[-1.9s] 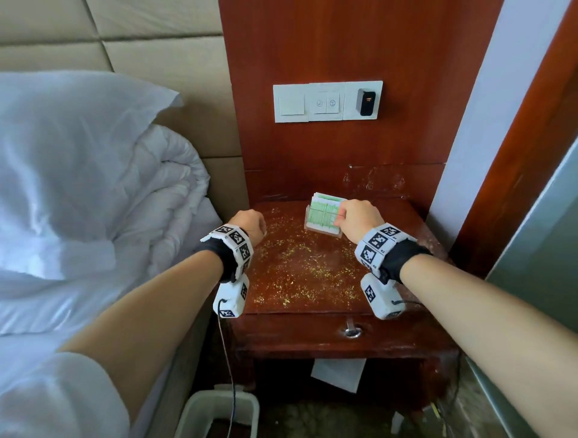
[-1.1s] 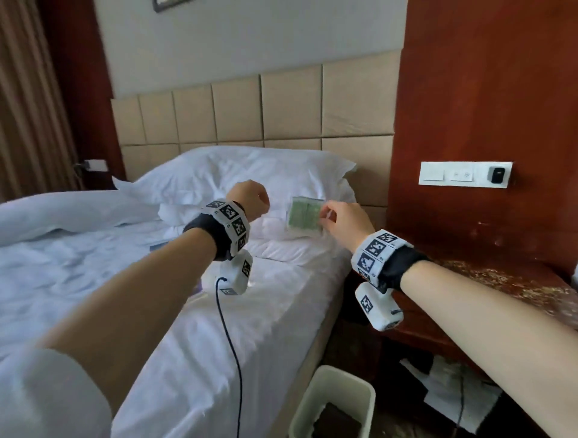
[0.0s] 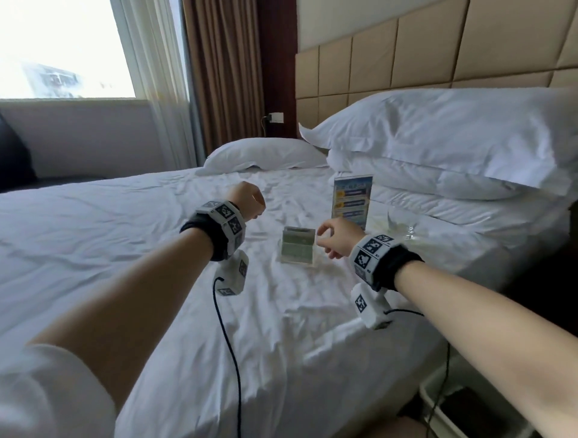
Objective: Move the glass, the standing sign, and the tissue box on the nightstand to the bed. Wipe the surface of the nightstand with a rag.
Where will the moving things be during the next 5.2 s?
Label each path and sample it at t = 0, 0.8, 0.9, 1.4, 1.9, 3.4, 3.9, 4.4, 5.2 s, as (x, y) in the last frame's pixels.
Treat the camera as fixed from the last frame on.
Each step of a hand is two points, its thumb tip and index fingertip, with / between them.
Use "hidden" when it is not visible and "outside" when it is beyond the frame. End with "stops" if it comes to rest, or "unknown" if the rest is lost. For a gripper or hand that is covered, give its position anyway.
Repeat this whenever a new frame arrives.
brown rag: (476, 411) (476, 411) (476, 411) (476, 411) (476, 411) (476, 411) (495, 405) (539, 379) outside
left hand: (258, 208)/(264, 211) outside outside outside outside (453, 402)/(446, 402) (479, 391)/(485, 385) (539, 356)/(547, 358) outside
right hand: (317, 240)/(318, 238) outside outside outside outside (552, 427)/(550, 432) (561, 407)/(556, 411) (572, 379)/(566, 372) outside

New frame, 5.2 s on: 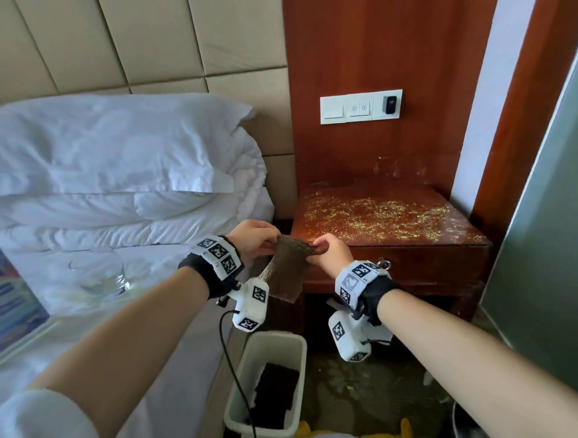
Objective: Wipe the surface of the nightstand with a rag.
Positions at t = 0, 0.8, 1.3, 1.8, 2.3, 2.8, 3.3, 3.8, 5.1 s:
brown rag: (289, 266) (315, 224) (360, 160) (397, 166) (407, 148) (395, 191) (391, 194) (394, 193) (402, 193)
left hand: (275, 237)/(281, 237) (290, 204)/(300, 205) (341, 143)/(346, 141) (372, 136)/(379, 130) (387, 127)/(394, 125) (367, 190)/(362, 185) (371, 201)/(365, 190) stops
right hand: (309, 258)/(315, 244) (335, 199)/(332, 201) (379, 142)/(379, 140) (418, 130)/(422, 130) (433, 112)/(430, 116) (398, 194)/(396, 187) (392, 190)/(388, 190) (393, 192)/(388, 191) (399, 193)/(395, 190)

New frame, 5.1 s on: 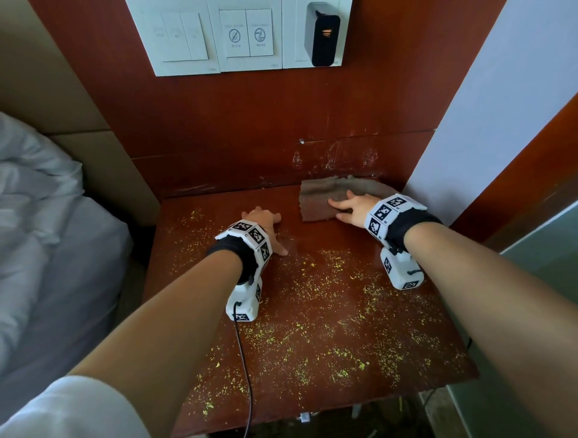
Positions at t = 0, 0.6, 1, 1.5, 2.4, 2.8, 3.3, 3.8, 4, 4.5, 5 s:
brown rag: (339, 197) (366, 223) (372, 236) (368, 214) (366, 234) (350, 215) (340, 207) (345, 226) (360, 231) (349, 220) (313, 209)
left hand: (286, 251)/(278, 212) (286, 253)/(277, 212) (287, 253)/(277, 213) (287, 252)/(277, 211) (283, 255)/(277, 211) (285, 251)/(277, 210) (284, 253)/(277, 211) (294, 236)/(283, 204) (343, 242)/(350, 226) (364, 258)/(370, 222) (327, 238)/(326, 206)
right hand: (335, 214)/(328, 199) (377, 251)/(359, 233) (377, 270)/(346, 248) (370, 245)/(338, 228) (345, 274)/(322, 257) (318, 248)/(305, 230) (309, 236)/(295, 218) (338, 245)/(326, 222) (388, 256)/(379, 237) (408, 285)/(401, 261) (381, 270)/(377, 241)

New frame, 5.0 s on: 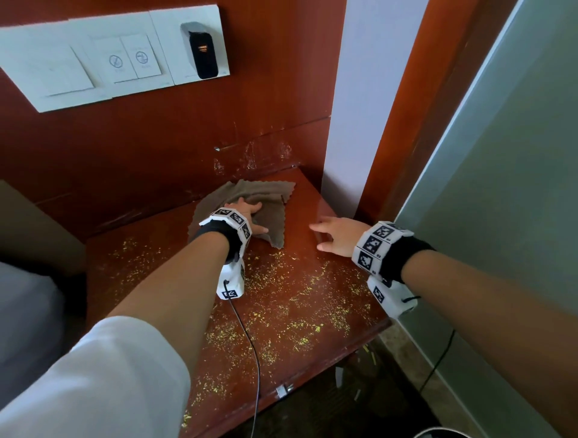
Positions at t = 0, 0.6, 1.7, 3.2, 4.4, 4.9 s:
brown rag: (247, 209) (221, 210) (194, 230) (170, 243) (142, 249) (138, 245)
left hand: (266, 231)/(258, 203) (241, 228)/(232, 200) (220, 248)/(210, 217) (200, 262)/(186, 230) (178, 258)/(155, 235) (179, 247)/(152, 227)
right hand: (316, 245)/(308, 221) (303, 245)/(294, 209) (297, 244)/(294, 209) (261, 239)/(259, 207) (260, 234)/(255, 200) (259, 235)/(255, 201)

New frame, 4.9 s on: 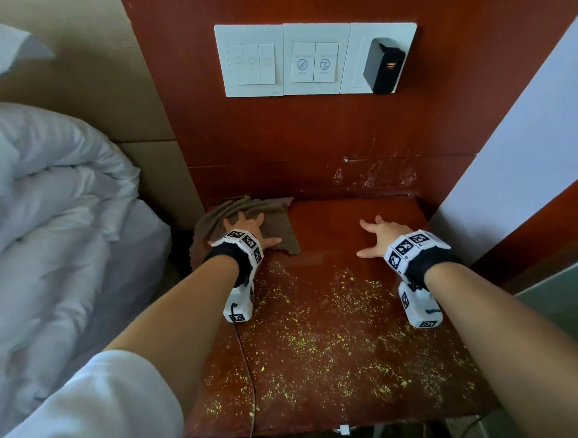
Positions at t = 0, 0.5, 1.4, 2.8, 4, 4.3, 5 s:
brown rag: (247, 226) (247, 221) (246, 225) (244, 231) (223, 260) (230, 252) (233, 241)
left hand: (281, 241)/(261, 213) (280, 232)/(261, 207) (273, 243)/(260, 213) (236, 244)/(240, 226) (210, 291)/(222, 259) (228, 282)/(233, 248) (241, 263)/(246, 232)
right hand: (357, 255)/(360, 219) (357, 254)/(360, 219) (340, 258)/(331, 222) (338, 253)/(332, 219) stops

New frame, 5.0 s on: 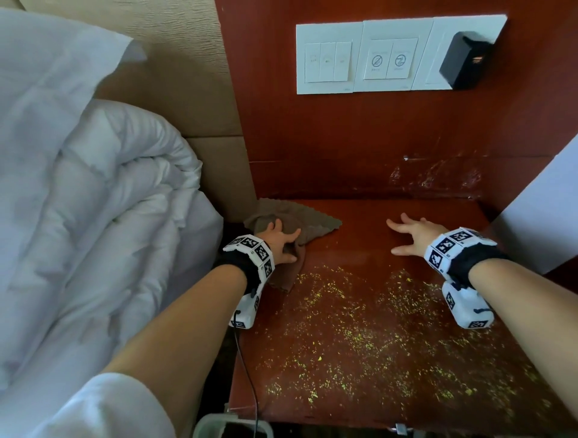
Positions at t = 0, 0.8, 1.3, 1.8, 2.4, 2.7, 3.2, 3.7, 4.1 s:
brown rag: (287, 235) (295, 239) (306, 221) (304, 234) (308, 233) (316, 221) (317, 225) (327, 236) (343, 225)
left hand: (295, 256)/(299, 227) (306, 260)/(309, 230) (320, 238)/(322, 210) (321, 255)/(326, 228) (326, 252)/(332, 225) (336, 237)/(339, 211) (340, 245)/(345, 217) (349, 258)/(353, 229) (370, 244)/(371, 217)
right hand: (392, 251)/(387, 220) (391, 252)/(387, 220) (390, 252)/(387, 218) (390, 251)/(386, 219) (390, 251)/(386, 218) (390, 250)/(386, 218) (389, 250)/(386, 217) (424, 259)/(416, 227) (425, 258)/(418, 227)

